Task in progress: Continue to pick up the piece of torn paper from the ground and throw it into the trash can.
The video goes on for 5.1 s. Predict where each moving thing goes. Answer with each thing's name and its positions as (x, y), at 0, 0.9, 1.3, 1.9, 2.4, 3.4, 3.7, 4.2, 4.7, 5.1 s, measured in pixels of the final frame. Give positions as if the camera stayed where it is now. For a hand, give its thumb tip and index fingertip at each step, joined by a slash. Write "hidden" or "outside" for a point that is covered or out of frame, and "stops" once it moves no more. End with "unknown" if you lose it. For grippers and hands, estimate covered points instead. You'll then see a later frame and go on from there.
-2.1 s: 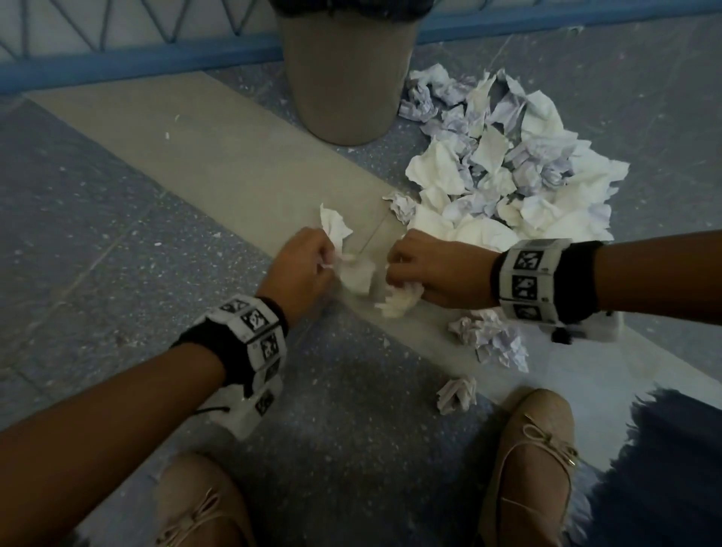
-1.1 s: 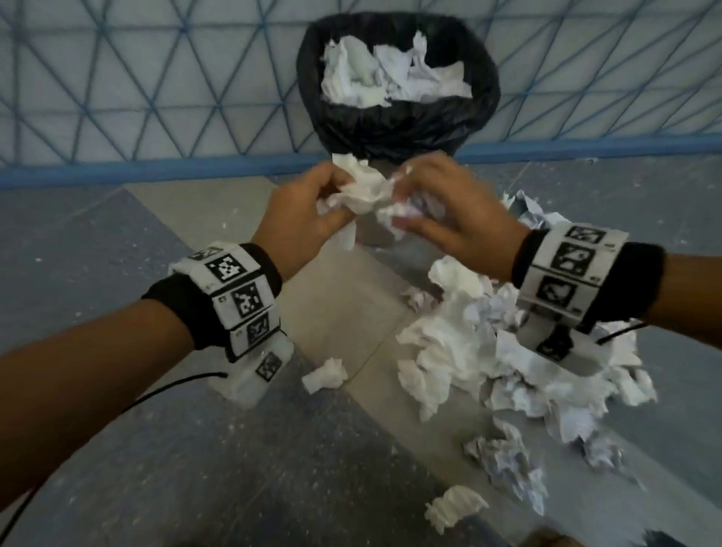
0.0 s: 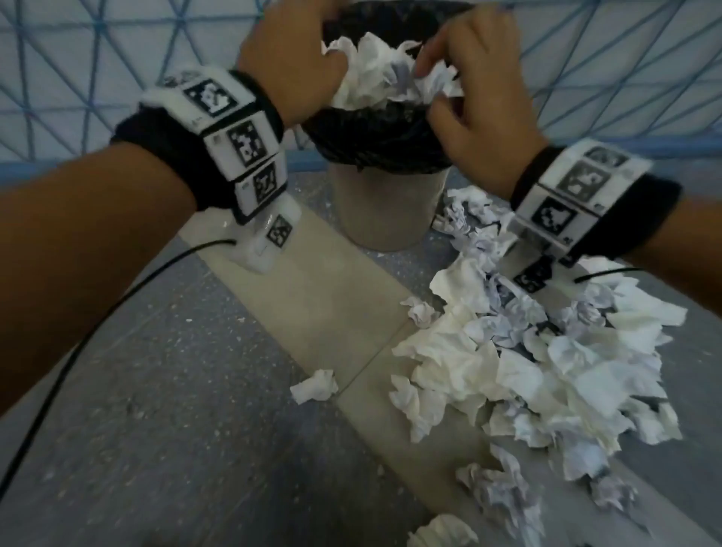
small white paper scrap: (315, 387) (400, 396) hidden hidden hidden hidden hidden hidden hidden hidden
bunch of torn white paper: (446, 352) (446, 352) (454, 361) (453, 335) (437, 281) (397, 68) (393, 74) (379, 60) (403, 77) (388, 81)
left hand: (339, 47)/(349, 1) (394, 393)/(411, 380) (428, 399)/(441, 387) (442, 356)/(439, 332) (421, 272)/(429, 253) (335, 71)/(344, 56) (376, 92)/(375, 67) (341, 33)/(346, 32) (368, 78)/(371, 82) (421, 274)/(436, 268)
right hand: (441, 95)/(429, 75) (496, 502)/(477, 494) (515, 469)/(490, 469) (478, 371)/(456, 339) (466, 276)/(456, 255) (437, 94)/(422, 49) (396, 101)/(387, 80) (400, 12)/outside (434, 34)/(421, 41) (543, 156)/(531, 158)

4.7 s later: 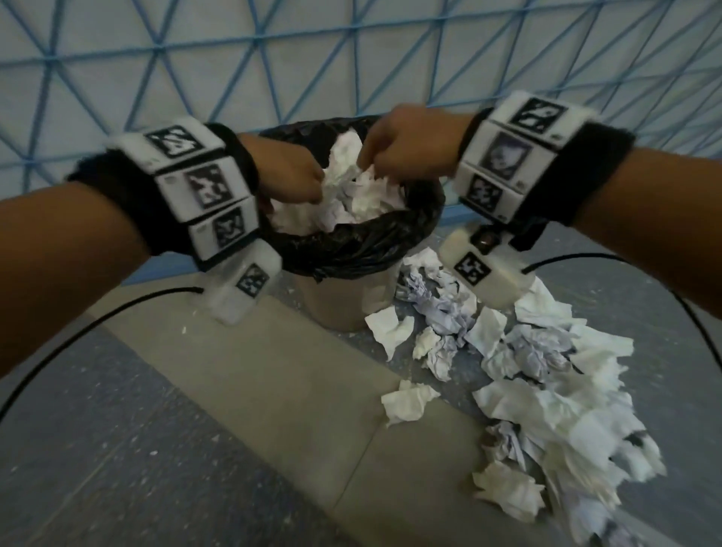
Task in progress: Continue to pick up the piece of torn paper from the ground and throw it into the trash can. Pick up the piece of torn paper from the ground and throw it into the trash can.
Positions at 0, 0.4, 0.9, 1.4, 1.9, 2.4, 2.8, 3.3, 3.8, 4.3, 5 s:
crumpled white paper scraps: (389, 330) (396, 330) (402, 329) (430, 314) (414, 334) (394, 348) (400, 367) (410, 176) (328, 172) (336, 207) (336, 207)
crumpled white and lilac paper: (421, 276) (421, 276) (420, 268) (447, 272) (417, 286) (402, 299) (415, 299) (482, 129) (341, 187) (369, 197) (369, 197)
crumpled paper wads: hidden hidden hidden hidden (403, 422) (403, 422) (403, 422) (403, 422) (403, 422) (403, 422) (418, 418)
left hand: (317, 199)/(319, 196) (399, 369)/(412, 360) (398, 360)/(399, 339) (456, 352)/(429, 305) (407, 346)/(412, 330) (395, 378)/(411, 348) (397, 392)/(404, 374) (381, 199)/(418, 168) (311, 188)/(294, 170) (311, 190)/(311, 145) (438, 486)/(442, 416)
right hand: (371, 162)/(359, 163) (482, 232)/(472, 233) (431, 284)/(415, 251) (460, 281)/(440, 277) (425, 288)/(422, 279) (404, 320)/(394, 302) (420, 314)/(411, 301) (463, 141)/(501, 112) (344, 189)/(334, 174) (390, 137)/(372, 131) (446, 389)/(420, 365)

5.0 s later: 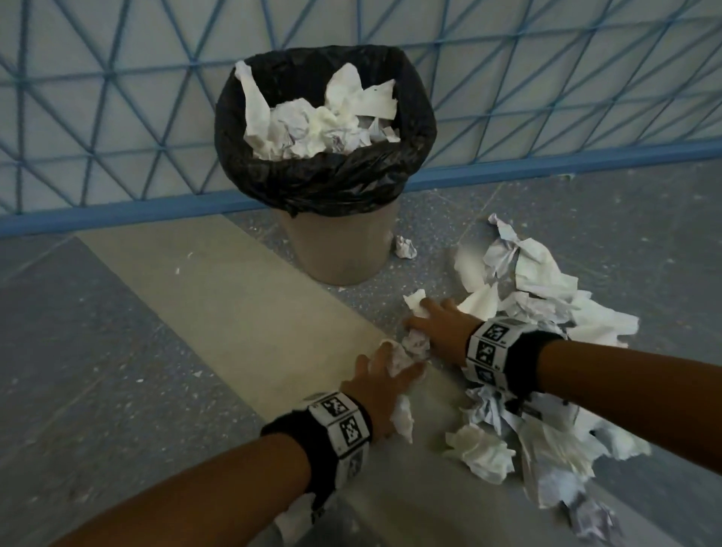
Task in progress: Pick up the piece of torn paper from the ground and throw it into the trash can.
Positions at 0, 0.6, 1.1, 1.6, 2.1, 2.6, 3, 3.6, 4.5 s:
crumpled paper wads: (402, 378) (396, 306) (383, 319) (372, 267) (319, 56) (316, 120) (314, 120) (313, 120) hidden
small crumpled paper wad: (404, 247) (402, 254) (415, 323) (403, 278) (336, 21) (325, 107) (332, 106) (356, 111) hidden
torn white paper scrap: hidden hidden hidden (368, 324) (286, 447) (286, 447) (286, 447) (299, 458) (478, 452)
large bunch of torn paper: (536, 429) (536, 429) (536, 429) (536, 429) (536, 429) (536, 429) (536, 429) (536, 429) (517, 410)
left hand: (408, 439)/(423, 375) (391, 317)/(385, 289) (369, 308)/(370, 303) (373, 265)/(371, 256) (329, 53)/(290, 54) (299, 140)/(296, 113) (305, 111)/(309, 94) (293, 467)/(325, 439) (480, 432)/(501, 416)
right hand: (430, 349)/(408, 324) (401, 266)/(396, 250) (415, 341)/(409, 313) (393, 291)/(380, 269) (331, 40)/outside (330, 128)/(324, 106) (346, 117)/(312, 91) (447, 320)/(439, 329) (510, 476)/(513, 419)

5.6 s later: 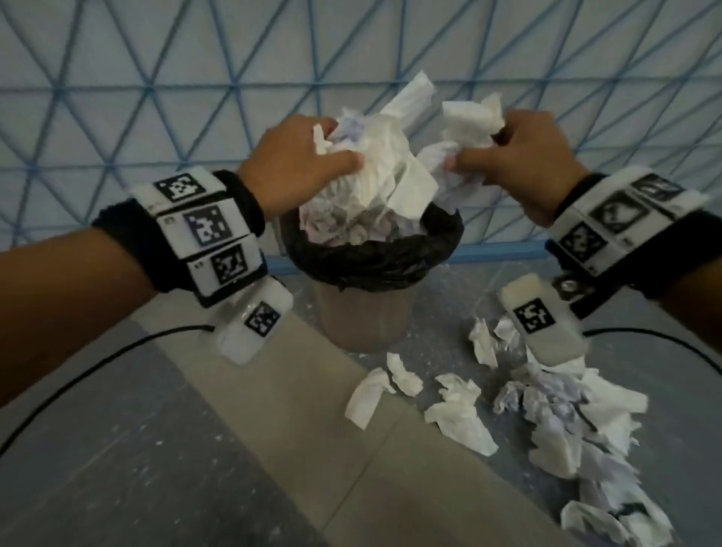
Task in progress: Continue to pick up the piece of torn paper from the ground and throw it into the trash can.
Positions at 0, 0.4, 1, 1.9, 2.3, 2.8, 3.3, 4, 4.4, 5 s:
large bunch of torn paper: (400, 158) (368, 202) (381, 205) (360, 201) (360, 201) (360, 201) hidden hidden hidden hidden
white paper strips: (381, 389) (381, 389) (381, 389) (445, 366) (485, 331) (463, 368) (399, 185) (353, 211) (365, 209) (349, 204)
torn white paper pieces: (460, 415) (460, 415) (460, 415) (505, 328) (515, 314) (493, 334) (462, 143) (387, 206) (386, 202) (407, 206)
left hand: (373, 158)/(355, 171) (354, 204)/(340, 185) (361, 198)/(374, 167) (433, 353)/(434, 341) (497, 366)/(504, 327) (462, 372)/(462, 356) (410, 191)/(400, 152) (341, 215)/(360, 196) (355, 226)/(362, 231) (499, 351)/(512, 352)
right hand: (446, 163)/(452, 147) (368, 202)/(363, 178) (393, 180)/(385, 189) (515, 330)/(506, 321) (505, 339)/(501, 307) (495, 338)/(490, 331) (432, 142)/(443, 121) (401, 202)/(380, 193) (389, 227)/(373, 221) (558, 330)/(562, 322)

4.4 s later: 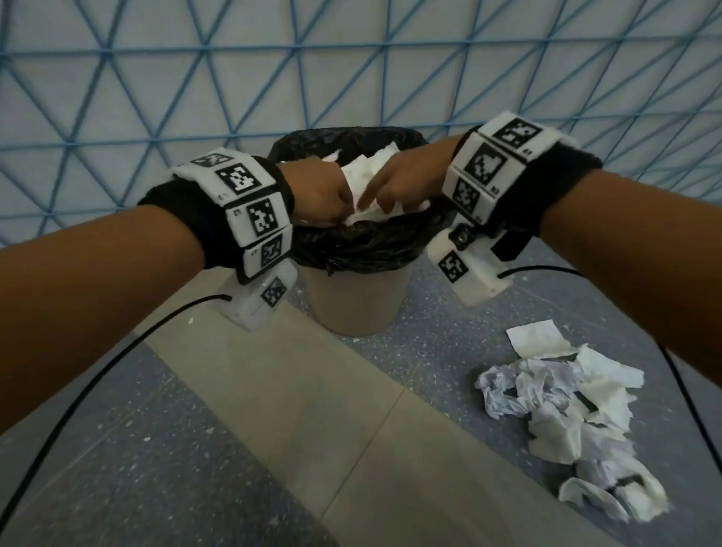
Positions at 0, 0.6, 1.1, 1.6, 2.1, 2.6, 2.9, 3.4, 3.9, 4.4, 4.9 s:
white paper strips: (355, 186) (337, 181) (337, 181) (337, 181) hidden hidden hidden hidden hidden hidden hidden
torn white paper pieces: (378, 178) (401, 181) (401, 181) (401, 181) hidden hidden hidden hidden hidden hidden hidden
crumpled lilac paper: (521, 387) (521, 387) (543, 393) (461, 372) (433, 191) (334, 182) (324, 189) (335, 186) (335, 195) hidden hidden
flat white paper piece: (540, 339) (540, 339) (516, 335) (496, 316) (492, 125) (349, 130) (369, 176) (364, 174) (385, 186) hidden hidden
curled white paper scraps: (615, 496) (615, 496) (615, 496) (615, 496) (615, 496) (615, 496) (615, 496) (615, 496) (615, 496) (615, 496) (604, 512)
left hand: (345, 205)/(353, 211) (499, 333)/(512, 333) (506, 411)/(530, 383) (454, 384)/(452, 363) (440, 213)/(414, 188) (341, 186)/(331, 182) (305, 195)/(317, 191) (325, 207)/(324, 206) (478, 331)/(498, 332) (579, 493)/(606, 458) (544, 458)/(552, 452)
right hand: (382, 205)/(365, 199) (556, 308)/(560, 300) (526, 356)/(533, 316) (508, 314)/(517, 322) (491, 126)/(488, 130) (340, 175)/(315, 140) (385, 184)/(389, 192) (358, 183)/(362, 177) (560, 285)/(548, 281) outside (617, 526)/(610, 505)

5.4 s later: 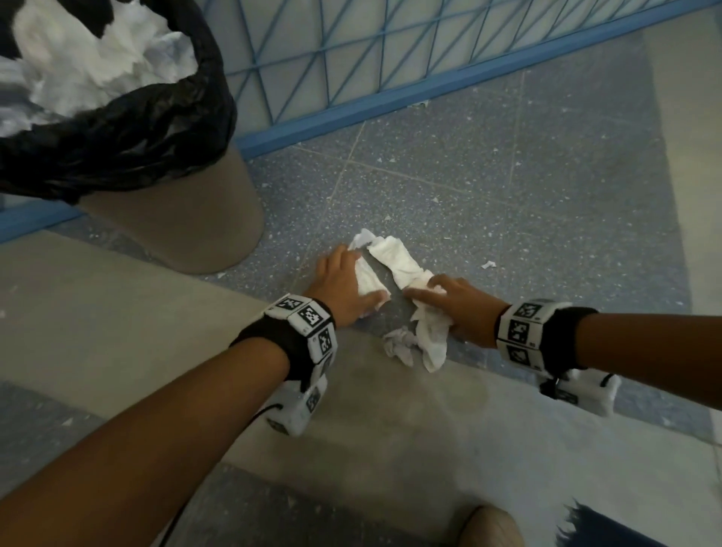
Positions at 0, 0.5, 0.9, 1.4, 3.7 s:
crumpled white paper pieces: (368, 274) (358, 287) (352, 288) (350, 301) (82, 85)
white paper strip: (397, 259) (388, 232) (383, 226) (382, 246) (106, 71)
curled white paper scraps: (431, 327) (395, 270) (388, 264) (393, 246) (132, 90)
left hand: (381, 292)/(356, 254) (347, 285)/(350, 273) (352, 307)/(362, 291) (350, 329)/(352, 306) (71, 91)/(104, 68)
right hand: (449, 330)/(406, 288) (407, 271)/(385, 228) (393, 260)/(392, 232) (394, 243)/(402, 234) (130, 31)/(129, 57)

